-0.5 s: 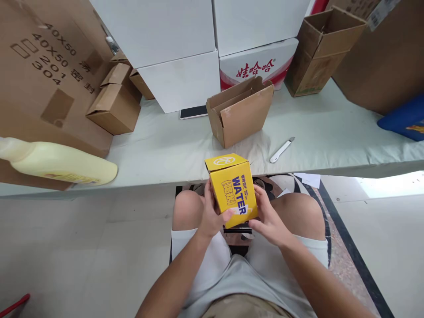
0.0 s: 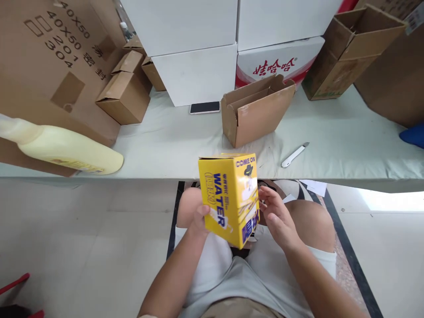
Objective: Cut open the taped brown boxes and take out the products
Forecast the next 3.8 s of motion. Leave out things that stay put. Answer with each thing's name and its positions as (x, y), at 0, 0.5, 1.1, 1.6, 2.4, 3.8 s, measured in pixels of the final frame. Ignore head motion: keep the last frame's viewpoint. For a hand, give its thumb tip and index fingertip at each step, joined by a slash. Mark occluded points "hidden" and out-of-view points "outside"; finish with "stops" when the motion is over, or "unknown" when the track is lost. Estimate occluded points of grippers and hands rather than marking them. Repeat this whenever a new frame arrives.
yellow WATER product box: (229, 198) (236, 181) (193, 101) (276, 190) (342, 114) hidden
right hand: (271, 216)/(257, 191) (235, 213)/(239, 173) (182, 106)/(194, 96) (288, 234)/(278, 196) (349, 120)/(366, 116) unknown

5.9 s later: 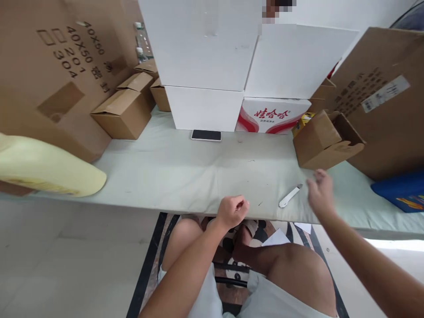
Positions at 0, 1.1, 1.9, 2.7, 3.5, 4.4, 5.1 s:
taped brown cardboard box: (123, 113) (126, 114) (143, 138) (237, 173) (241, 171) (247, 175) (248, 179)
white utility knife: (290, 196) (290, 196) (290, 196) (290, 196) hidden (304, 154) (286, 167)
left hand: (247, 203)/(238, 211) (129, 121)/(108, 116) (143, 155)/(125, 143) (223, 197)/(213, 172) (210, 178)/(210, 169) (221, 175)/(216, 166) (222, 171)/(221, 165)
right hand: (310, 175)/(313, 168) (227, 187)/(228, 179) (228, 187)/(227, 180) (262, 185)/(260, 172) unknown

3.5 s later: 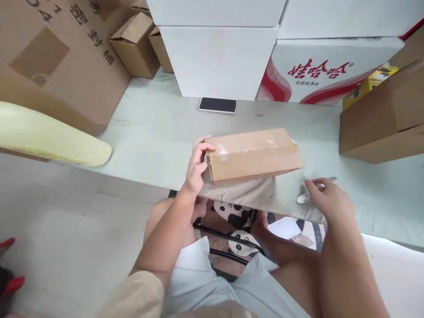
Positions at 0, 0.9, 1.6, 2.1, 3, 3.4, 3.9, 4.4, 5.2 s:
taped brown cardboard box: (253, 155) (262, 162) (246, 163) (227, 164) (239, 165) (261, 171) (292, 169) stops
white utility knife: hidden (366, 143) (331, 166) (310, 168) (312, 156) (338, 161) (362, 158) (367, 160) (403, 169)
left hand: (209, 163)/(212, 150) (223, 161)/(220, 147) (224, 156)/(227, 147) (226, 161)/(229, 148) (226, 162)/(229, 149) (226, 162)/(228, 148) (227, 158)/(228, 147) stops

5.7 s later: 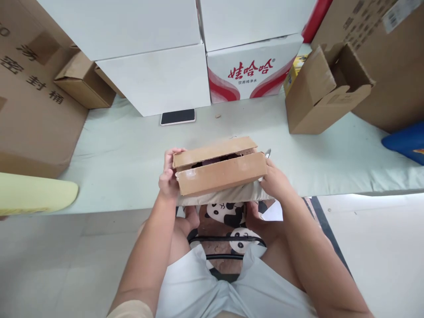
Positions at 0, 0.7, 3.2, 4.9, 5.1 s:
taped brown cardboard box: (220, 168) (219, 161) (219, 157) (216, 154) (223, 149)
white utility knife: (268, 155) (278, 157) stops
pink cartoon product box: hidden (224, 164) (231, 162) (223, 148) (209, 100)
left hand: (169, 168)/(179, 154) (191, 164)/(194, 166) (233, 154)/(223, 158) (236, 157)/(218, 124) (230, 110)/(200, 48)
right hand: (262, 175)/(251, 166) (263, 164)/(266, 175) (229, 190)/(255, 150) (226, 184)/(244, 148) (229, 179)/(252, 145)

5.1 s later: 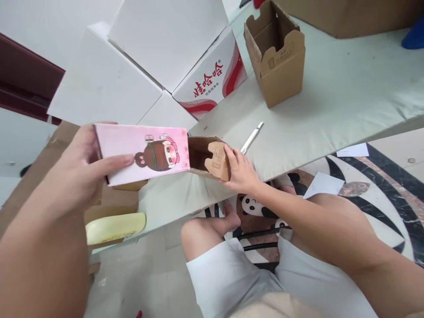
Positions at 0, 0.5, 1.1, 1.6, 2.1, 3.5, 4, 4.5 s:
taped brown cardboard box: (207, 157) (217, 131) (221, 130) stops
pink cartoon product box: (142, 153) (198, 204) (202, 224) (205, 180) (175, 147) (307, 88) (288, 54) (255, 51)
left hand: (142, 158)/(130, 131) (181, 214)/(192, 204) (177, 233)/(184, 201) (188, 204)/(184, 184) (155, 164)/(165, 161) (176, 171)/(184, 173) (180, 163)/(190, 166) (180, 162)/(190, 165)
right hand: (220, 179)/(223, 145) (229, 158)/(243, 122) (206, 211)/(206, 229) (194, 201)/(197, 174) (165, 159)/(169, 152) (283, 119)/(302, 92) (262, 92)/(279, 64) (245, 75)/(247, 81)

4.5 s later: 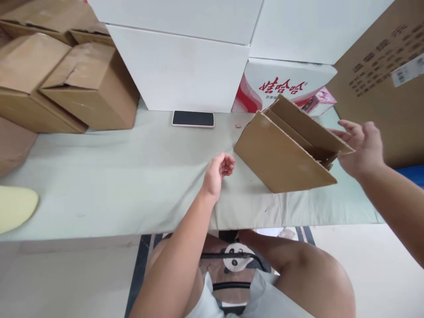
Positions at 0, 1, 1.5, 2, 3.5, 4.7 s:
taped brown cardboard box: (288, 148) (327, 125) (343, 116) stops
taped brown cardboard box: (93, 87) (93, 87) (93, 87) (93, 87) (236, 186) (226, 176)
left hand: (224, 152)/(232, 164) (196, 145)/(211, 156) (180, 145)/(197, 153) (151, 153)/(163, 159) (199, 172)/(199, 159) (207, 175)/(202, 166)

